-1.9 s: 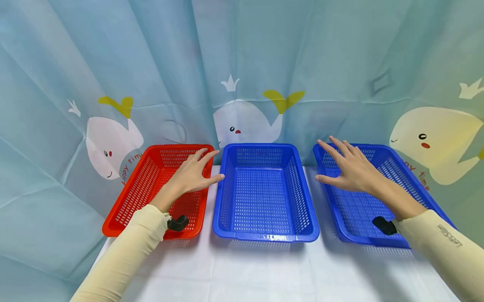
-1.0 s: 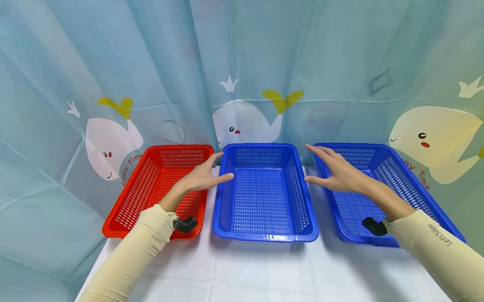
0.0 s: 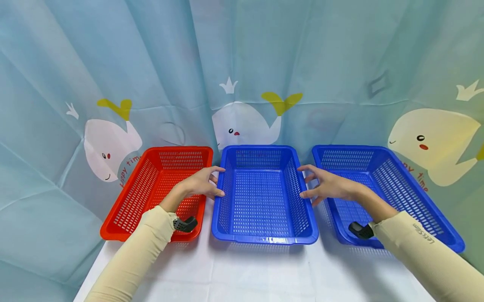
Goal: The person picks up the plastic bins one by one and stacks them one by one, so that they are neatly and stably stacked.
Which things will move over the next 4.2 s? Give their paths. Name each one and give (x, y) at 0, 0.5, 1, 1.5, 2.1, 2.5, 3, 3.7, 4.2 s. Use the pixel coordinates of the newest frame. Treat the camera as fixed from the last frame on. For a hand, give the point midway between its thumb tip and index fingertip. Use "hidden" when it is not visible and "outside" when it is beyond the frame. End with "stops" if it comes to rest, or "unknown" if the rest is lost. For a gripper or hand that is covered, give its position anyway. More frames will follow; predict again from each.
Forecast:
blue plastic basket: (262, 195) (261, 195) (261, 195) (261, 195) (264, 191) (267, 183) (264, 180) (236, 171) (208, 169)
left hand: (234, 182) (233, 183) (233, 183) (233, 183) (233, 177) (233, 170) (229, 166) (197, 159) (169, 158)
right hand: (308, 182) (309, 186) (309, 187) (309, 187) (315, 180) (320, 172) (320, 168) (292, 160) (266, 157)

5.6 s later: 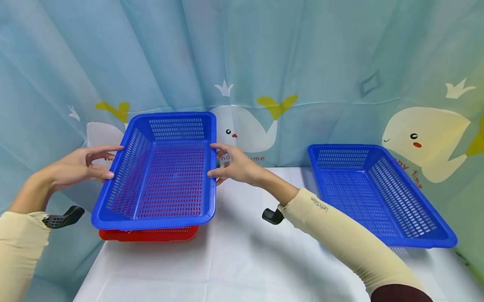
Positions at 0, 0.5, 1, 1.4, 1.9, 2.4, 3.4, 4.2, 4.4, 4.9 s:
blue plastic basket: (165, 172) (157, 173) (157, 176) (158, 180) (160, 184) (161, 187) (163, 192) stops
left hand: (128, 162) (119, 164) (122, 167) (125, 172) (128, 175) (130, 179) (133, 183) (133, 183) (134, 184) (135, 178)
right hand: (219, 160) (209, 162) (205, 165) (206, 169) (205, 173) (205, 176) stops

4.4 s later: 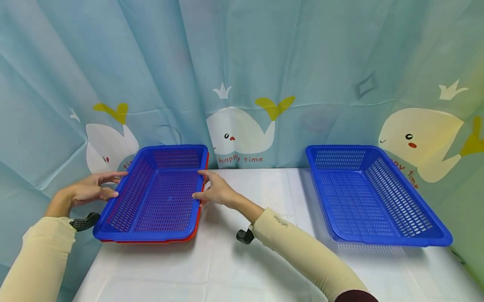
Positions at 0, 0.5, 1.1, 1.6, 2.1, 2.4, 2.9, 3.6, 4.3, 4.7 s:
blue plastic basket: (161, 194) (162, 195) (162, 196) (162, 195) (162, 195) (162, 195) (163, 199) (173, 201) (195, 200) (210, 200)
red plastic basket: (162, 197) (162, 197) (162, 197) (162, 198) (162, 198) (162, 198) (163, 201) (173, 204) (195, 203) (210, 203)
left hand: (133, 185) (133, 180) (134, 181) (136, 183) (136, 183) (136, 183) (136, 187) (147, 189) (167, 188) (182, 188)
right hand: (205, 183) (204, 181) (203, 181) (206, 181) (207, 183) (207, 183) (208, 186) (221, 188) (242, 188) (257, 188)

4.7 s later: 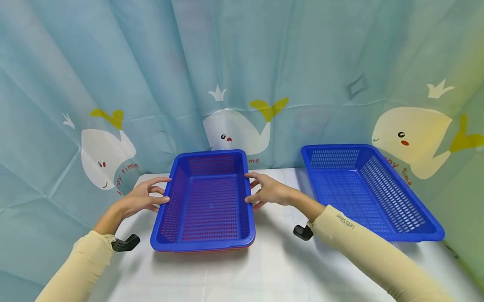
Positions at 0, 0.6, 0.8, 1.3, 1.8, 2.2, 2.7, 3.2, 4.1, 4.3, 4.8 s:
blue plastic basket: (207, 201) (231, 200) (237, 200) (247, 199) stops
red plastic basket: (207, 204) (231, 203) (237, 202) (247, 201) stops
left hand: (179, 190) (202, 188) (208, 187) (219, 186) (220, 186) (220, 177) (224, 155) (246, 145) (309, 145) (319, 146) (333, 149)
right hand: (254, 189) (278, 188) (285, 187) (296, 188) (297, 188) (299, 182) (319, 153) (343, 144) (399, 148) (404, 150) (408, 156)

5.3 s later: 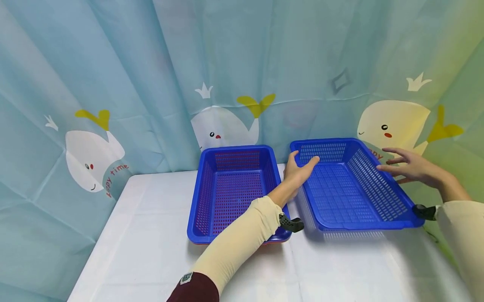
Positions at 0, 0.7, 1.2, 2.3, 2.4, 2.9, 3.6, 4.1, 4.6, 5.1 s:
blue plastic basket: (343, 184) (343, 183) (343, 183) (344, 184) (344, 183) (348, 178) (345, 168) (338, 166) (337, 166) (342, 164)
left hand: (317, 153) (315, 169) (315, 172) (314, 172) (314, 171) (315, 165) (307, 152) (296, 148) stops
right hand: (392, 159) (389, 167) (388, 168) (388, 170) (389, 170) (395, 163) (402, 153) (396, 148) stops

